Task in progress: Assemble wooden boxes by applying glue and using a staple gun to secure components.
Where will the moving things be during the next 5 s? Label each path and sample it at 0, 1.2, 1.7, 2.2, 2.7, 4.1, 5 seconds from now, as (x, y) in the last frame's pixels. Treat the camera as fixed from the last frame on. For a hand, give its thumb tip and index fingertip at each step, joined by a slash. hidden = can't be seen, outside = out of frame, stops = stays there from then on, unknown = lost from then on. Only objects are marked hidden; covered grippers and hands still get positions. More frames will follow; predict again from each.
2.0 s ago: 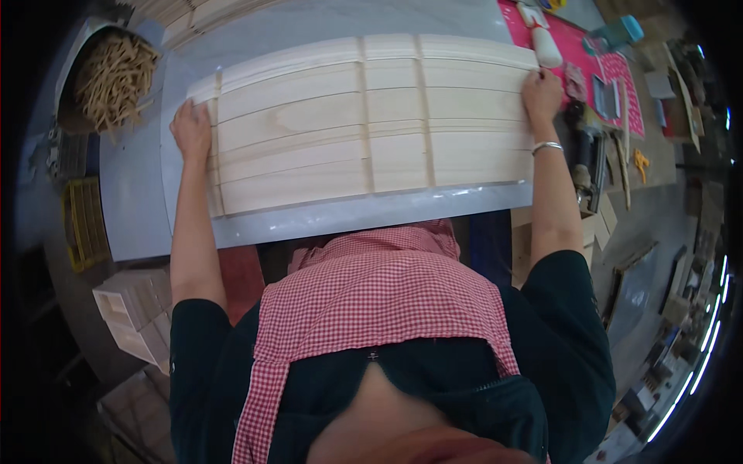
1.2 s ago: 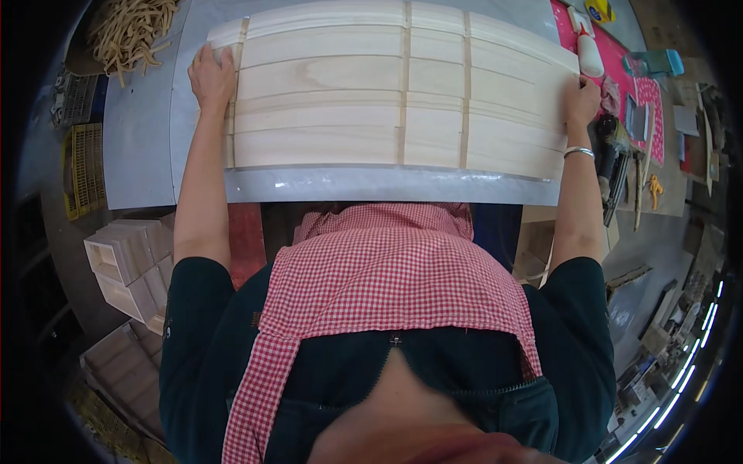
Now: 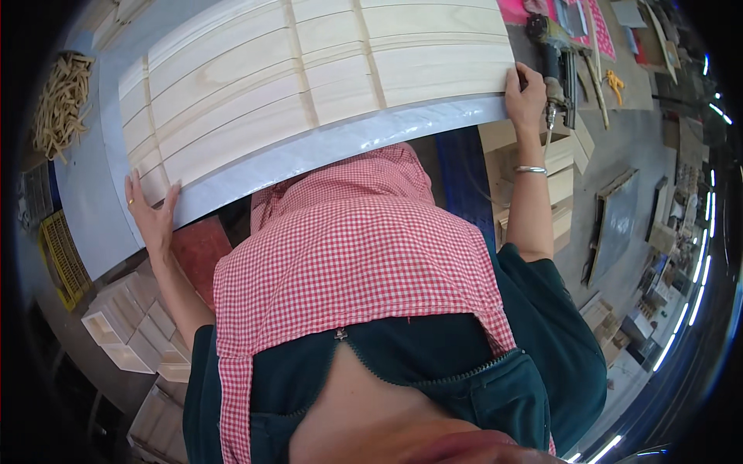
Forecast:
set of grooved wooden boards: (302, 56) (300, 49) (328, 25) stops
grooved wooden box frame board: (313, 109) (314, 110) (332, 105) stops
white glue bottle with red nozzle: outside outside outside outside outside (393, 35) (365, 35)
pneumatic staple gun: (553, 60) (552, 56) (562, 47) (583, 60) stops
crumpled pink rag: (535, 6) (535, 6) (535, 6) (535, 6) (535, 6) outside outside
left hand: (169, 185)/(137, 173) (165, 197)/(135, 176) (236, 113)/(221, 76) (336, 28)/outside outside (392, 7)/(412, 26) (359, 5)/(386, 20)
right hand: (513, 74)/(518, 67) (541, 76)/(554, 70) (538, 46)/(553, 39) outside outside outside (529, 3)/(549, 3)

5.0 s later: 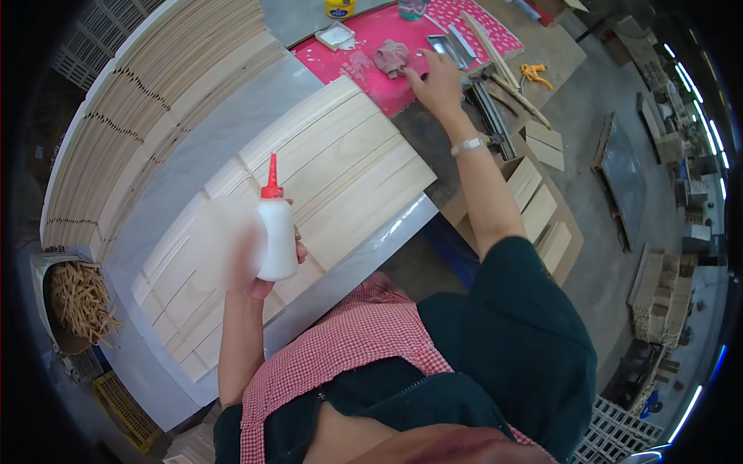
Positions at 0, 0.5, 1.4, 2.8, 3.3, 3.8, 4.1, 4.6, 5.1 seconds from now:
white glue bottle with red nozzle: (275, 234) (288, 227) (408, 137) (402, 81) (430, 104) (453, 131) (467, 149) (486, 171) (413, 160)
left hand: (255, 219)/(289, 201) (264, 209)/(299, 188) (368, 163)/(361, 145) (313, 150)/(284, 125) (313, 151)/(284, 123) (312, 149)/(282, 122) (310, 148)/(280, 122) (311, 146)/(282, 119) (278, 160)/(248, 137)
right hand: (407, 71)/(425, 54) (469, 124)/(480, 108) (402, 146)/(432, 123) (412, 66)/(421, 80) (438, 90)/(445, 103) (463, 116)/(467, 129) (478, 133)/(480, 144) (500, 157)/(497, 165) (419, 162)/(432, 144)

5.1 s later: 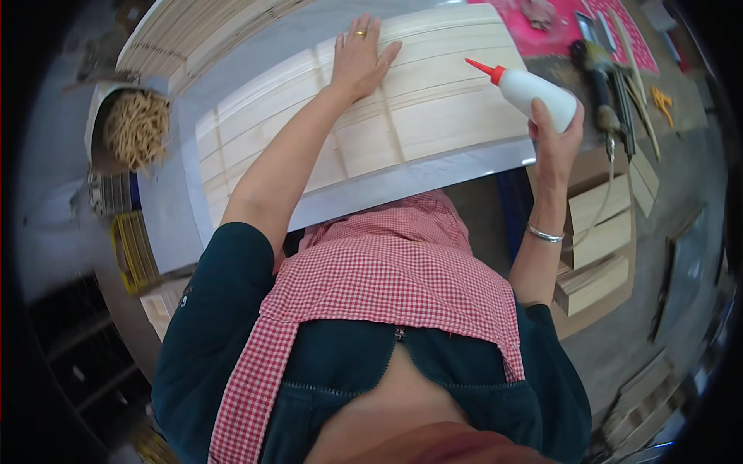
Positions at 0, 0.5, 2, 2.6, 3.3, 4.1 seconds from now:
white glue bottle with red nozzle: (533, 96) (415, 31) (467, 155) (358, 41) (380, 96) (409, 162)
left hand: (397, 49)/(374, 21) (352, 84)/(329, 56) (382, 165)/(363, 108) (318, 115)/(289, 86) (335, 156)/(306, 105) (341, 173)/(312, 120)
right hand: (539, 99)/(554, 93) (416, 22)/(442, 29) (471, 141)/(483, 143) (356, 35)/(383, 37) (378, 87)/(404, 88) (410, 155)/(425, 148)

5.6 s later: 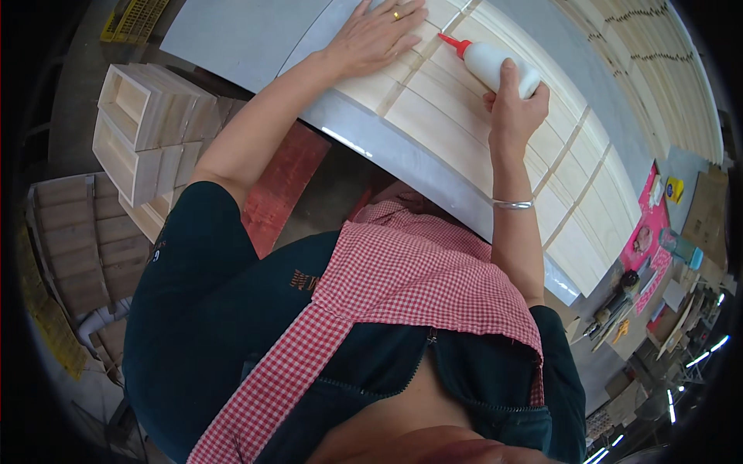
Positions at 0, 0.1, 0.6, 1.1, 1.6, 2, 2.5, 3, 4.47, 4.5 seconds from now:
set of grooved wooden boards: (522, 116) (522, 116) (522, 116) (522, 116) (522, 116) (522, 116) (527, 127) (562, 114) (597, 222) (597, 222)
grooved wooden box frame board: (476, 157) (476, 157) (476, 157) (476, 157) (476, 157) (476, 157) (461, 168) (495, 122) (544, 137) (538, 144)
white glue bottle with red nozzle: (496, 67) (491, 76) (463, 114) (440, 148) (623, 224) (651, 223) stops
left hand: (416, 37)/(425, 9) (411, 44)/(422, 16) (414, 44)/(422, 29) (406, 41)/(412, 26) (391, 31)/(404, 6) (398, 100)/(427, 58) (388, 124)/(417, 90) (415, 85)/(441, 59) (509, 137)/(518, 105) (509, 141)/(517, 113)
right hand: (510, 62)/(517, 76) (504, 68)/(513, 83) (473, 107)/(489, 114) (457, 143)/(468, 137) (613, 232)/(627, 241) (644, 221)/(647, 236) (581, 259)/(608, 244) (580, 240)/(599, 228) (542, 225)/(548, 214) (539, 225)/(545, 216)

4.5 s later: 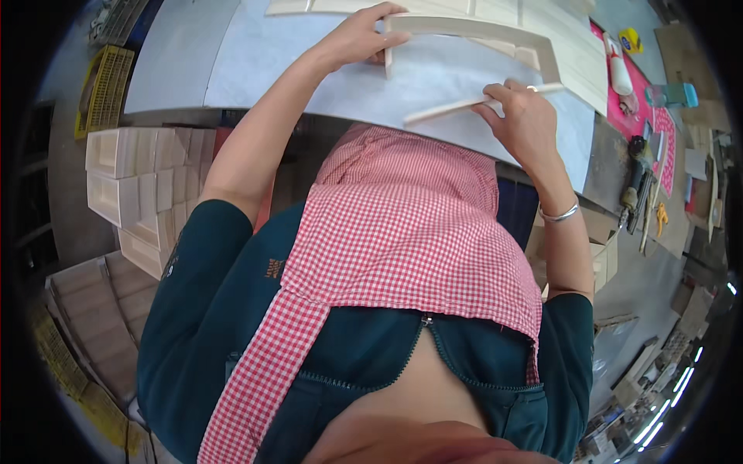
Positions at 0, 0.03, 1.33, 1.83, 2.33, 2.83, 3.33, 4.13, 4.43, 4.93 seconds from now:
grooved wooden box frame board: (476, 56) (474, 65) (483, 85) (486, 85) (476, 91) (513, 72) (524, 39) (531, 32) (535, 36) (531, 40)
pneumatic staple gun: (637, 172) (637, 172) (637, 172) (637, 172) (637, 172) (638, 160) (638, 169) (556, 164) (549, 158) (545, 158)
left hand: (404, 42)/(405, 19) (406, 46)/(408, 26) (400, 101)/(409, 36) (404, 98)/(403, 33) (391, 99)/(401, 41) (438, 101)/(420, 42) (465, 78)/(436, 24) (482, 64)/(434, 5) (481, 67)/(436, 11) (475, 69)/(440, 11)
right hand: (487, 103)/(487, 91) (484, 106)/(486, 95) (449, 108)/(451, 87) (405, 107)/(390, 83) (444, 110)/(446, 73) (631, 175)/(644, 181) (630, 179)/(640, 185) (518, 179)/(536, 156) (505, 176)/(531, 148) (502, 175)/(527, 152)

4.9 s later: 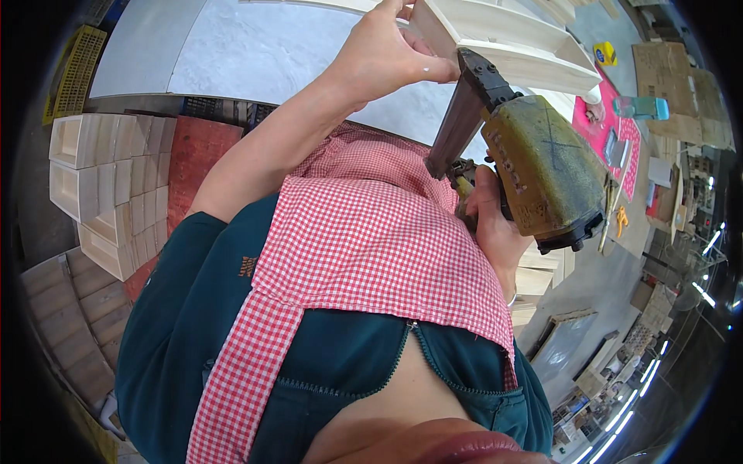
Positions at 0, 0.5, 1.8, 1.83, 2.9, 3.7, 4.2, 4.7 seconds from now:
grooved wooden box frame board: (509, 44) (500, 35) (467, 94) (467, 94) (469, 90) (511, 51) (520, 57) (514, 58)
pneumatic staple gun: (517, 160) (514, 155) (549, 167) (549, 167) (569, 161) (604, 191) (525, 184) (515, 177)
left hand: (455, 69)/(426, 8) (449, 68)/(417, 5) (398, 124)/(396, 71) (398, 124)/(396, 71) (398, 110)/(394, 51) (455, 77)/(426, 20) (468, 82)/(431, 15) (462, 86)/(427, 25)
right hand: (471, 173)/(498, 153) (482, 165)/(503, 149) (417, 129)/(405, 106) (416, 128)/(404, 105) (551, 149)/(570, 140) (597, 186)/(594, 192) (494, 185)/(498, 181) (482, 183)/(497, 169)

